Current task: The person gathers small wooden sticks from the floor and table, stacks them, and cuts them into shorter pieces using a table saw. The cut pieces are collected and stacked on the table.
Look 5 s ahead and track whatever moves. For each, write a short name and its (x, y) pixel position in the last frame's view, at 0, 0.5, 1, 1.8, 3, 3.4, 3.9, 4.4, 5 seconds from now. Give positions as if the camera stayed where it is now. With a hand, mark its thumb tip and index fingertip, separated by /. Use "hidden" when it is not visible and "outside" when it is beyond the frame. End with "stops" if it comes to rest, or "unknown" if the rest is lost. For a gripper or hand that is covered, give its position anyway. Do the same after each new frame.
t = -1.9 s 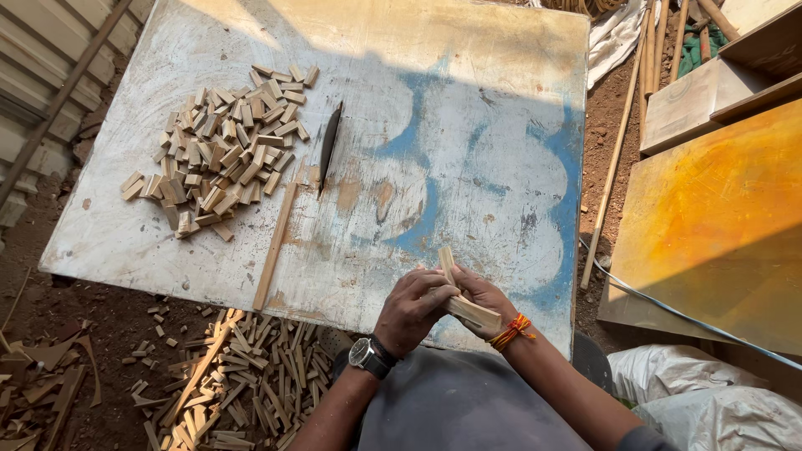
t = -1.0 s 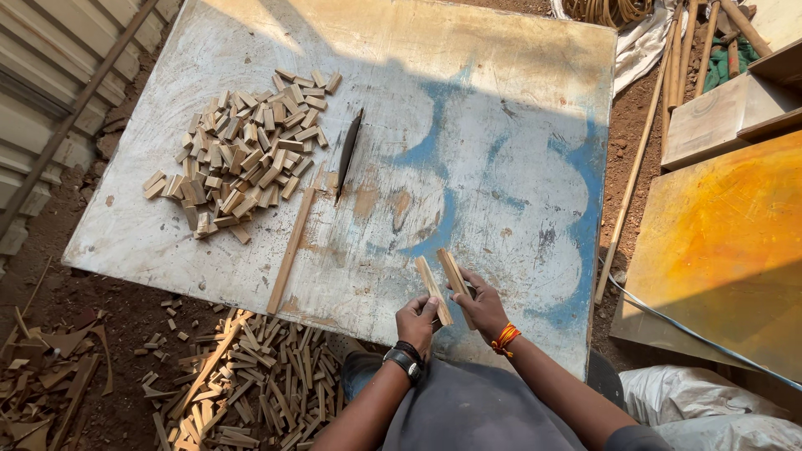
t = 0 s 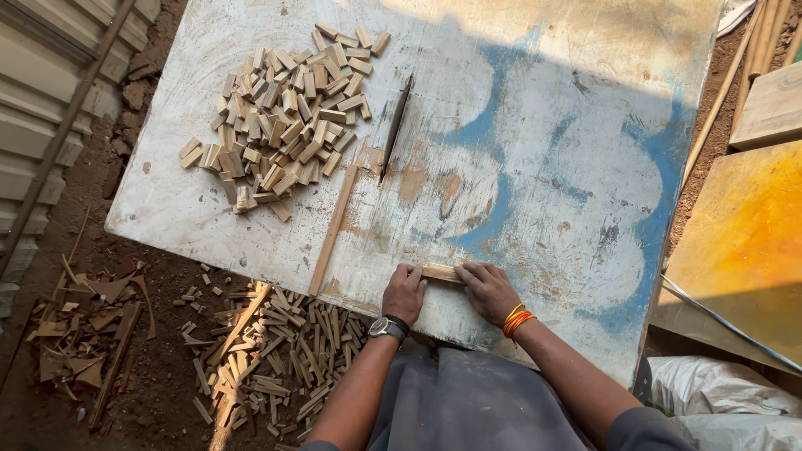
small stack of wooden sticks: (440, 272) (455, 275) (380, 233) (394, 234) (412, 176) (382, 273) (364, 275) (385, 269) (385, 249)
short wooden block: hidden hidden hidden hidden hidden hidden (286, 272) (196, 270) hidden
left hand: (426, 281)/(423, 261) (430, 279)/(432, 264) (354, 234)/(364, 213) (367, 234)/(371, 223) (379, 166)/(383, 158) (318, 214)/(316, 193) (274, 269)/(285, 266) (174, 271)/(186, 264) (370, 256)/(375, 241)
right hand: (470, 291)/(456, 264) (480, 295)/(477, 272) (405, 246)/(397, 224) (417, 249)/(415, 228) (428, 187)/(429, 170) (390, 286)/(389, 268) (377, 284)/(378, 257) (393, 279)/(398, 251) (394, 261)/(403, 235)

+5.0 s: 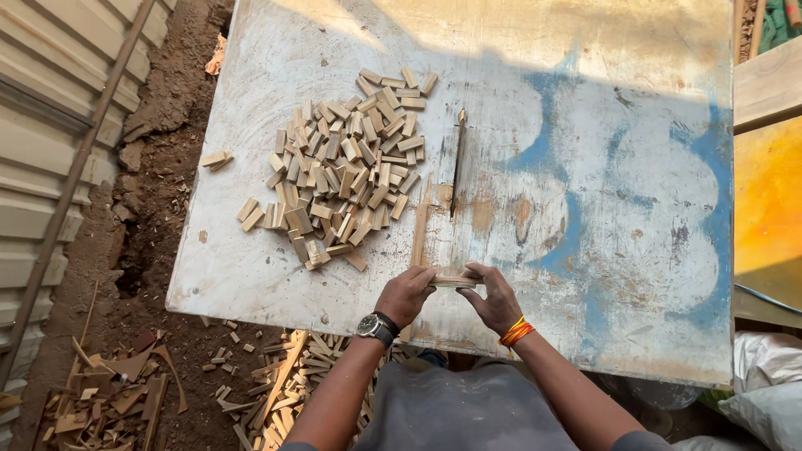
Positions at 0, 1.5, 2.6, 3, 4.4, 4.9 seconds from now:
small stack of wooden sticks: (451, 281) (448, 211) hidden hidden hidden hidden
short cut wooden blocks: (217, 160) (217, 160) (247, 158) (269, 198) hidden hidden
left hand: (436, 290)/(437, 274) (423, 211)/(430, 202) (267, 154)/(266, 149) (295, 201)/(271, 191) (440, 401)/(423, 394) outside
right hand: (461, 291)/(469, 264) (463, 216)/(463, 203) unknown

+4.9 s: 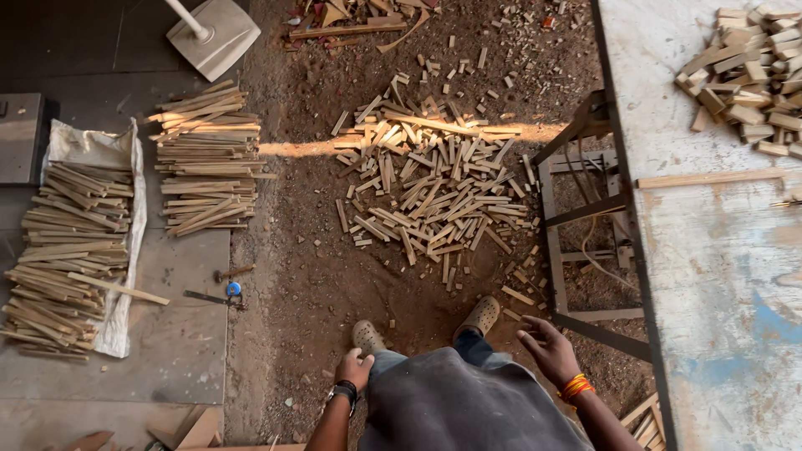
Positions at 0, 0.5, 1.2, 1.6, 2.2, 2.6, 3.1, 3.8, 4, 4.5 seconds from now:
large bundle of wooden sticks: hidden hidden hidden hidden (404, 168) (404, 173) (411, 184) (392, 186) (401, 184) (423, 180)
handful of wooden sticks: hidden hidden hidden hidden (384, 122) (383, 126) (370, 150) (361, 167) (370, 170) (381, 169)
left hand: (381, 346)/(364, 337) (296, 386)/(283, 383) (355, 201)/(342, 184) (394, 149)/(372, 144) (383, 133)/(381, 133) (381, 135)/(374, 116) (359, 156)/(369, 142) (351, 181)/(354, 154) (357, 186)/(360, 156) (382, 167)/(391, 160)
right hand: (518, 333)/(523, 315) (456, 351)/(462, 333) (407, 247)/(413, 241) (395, 141)/(413, 144) (396, 166)/(411, 173) (389, 184)/(413, 175) (403, 198)/(415, 195) (383, 203)/(401, 193) (393, 195)/(407, 190) (411, 189)/(421, 185)

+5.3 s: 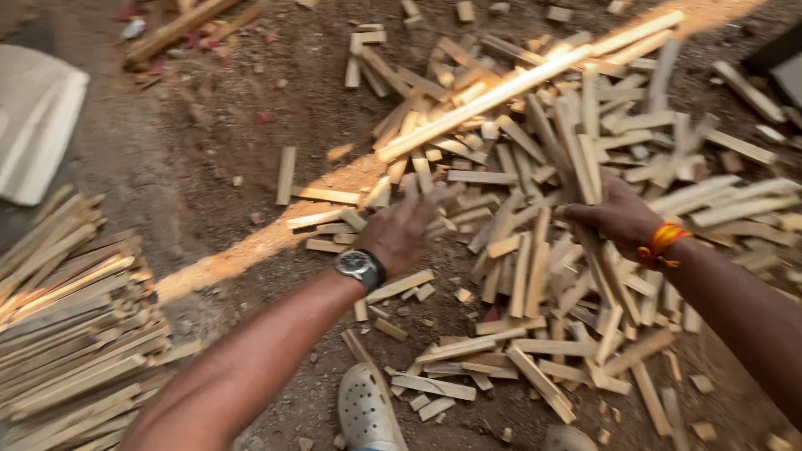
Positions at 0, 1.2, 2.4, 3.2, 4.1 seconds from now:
large bundle of wooden sticks: (584, 194) (538, 273) (618, 257) (615, 272) (529, 345)
left hand: (425, 234)/(440, 186) (518, 285)/(497, 243) (640, 257)/(583, 216) (633, 269)/(601, 229) (508, 347)/(499, 290)
right hand: (556, 212)/(565, 188) (548, 297)/(567, 282) (617, 275)/(664, 262) (630, 258)/(647, 258) (525, 367)/(523, 352)

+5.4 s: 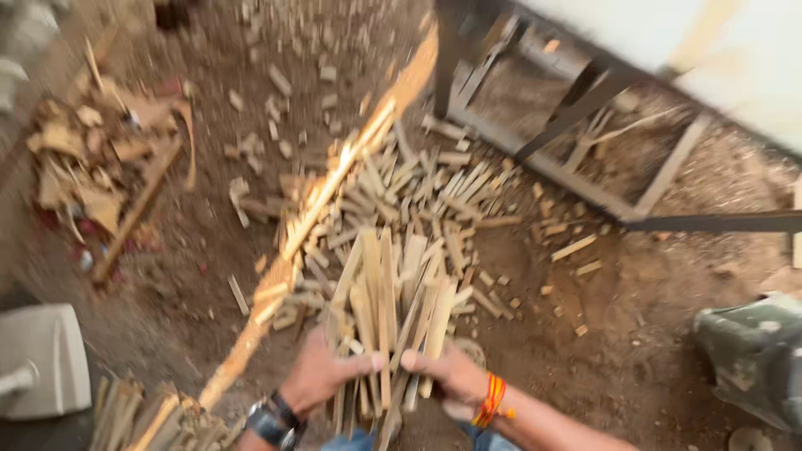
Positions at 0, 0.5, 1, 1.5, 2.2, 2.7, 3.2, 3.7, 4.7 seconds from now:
large bundle of wooden sticks: (391, 323) outside outside outside outside outside stops
left hand: (380, 358)/(370, 314) outside/(735, 180) outside outside outside outside outside outside/(761, 140) outside/(799, 166)
right hand: (412, 356)/(396, 335) outside/(751, 261) outside outside outside outside outside outside outside

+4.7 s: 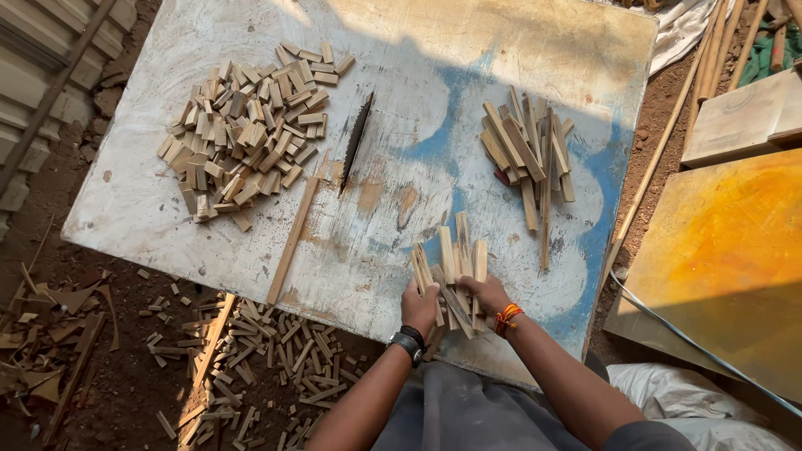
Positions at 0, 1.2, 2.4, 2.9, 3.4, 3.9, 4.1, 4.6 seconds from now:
small bunch of wooden sticks: (451, 273) (490, 286) (454, 273) (457, 299) (463, 305) (460, 295) (459, 296) (459, 289)
pale wooden stick: hidden (405, 236) (392, 292) stops
left hand: (442, 284)/(439, 277) (408, 249)/(392, 231) (386, 302)/(359, 282) (465, 324)/(439, 293) (450, 319)/(448, 298) (458, 319)/(441, 292) (460, 318)/(436, 293) (462, 323)/(442, 296)
right hand: (457, 276)/(457, 279) (502, 309)/(513, 269) (463, 289)/(462, 273) (464, 308)/(465, 295) (459, 310)/(466, 289) (460, 300)/(464, 285) (457, 302)/(460, 282) (459, 297)/(459, 274)

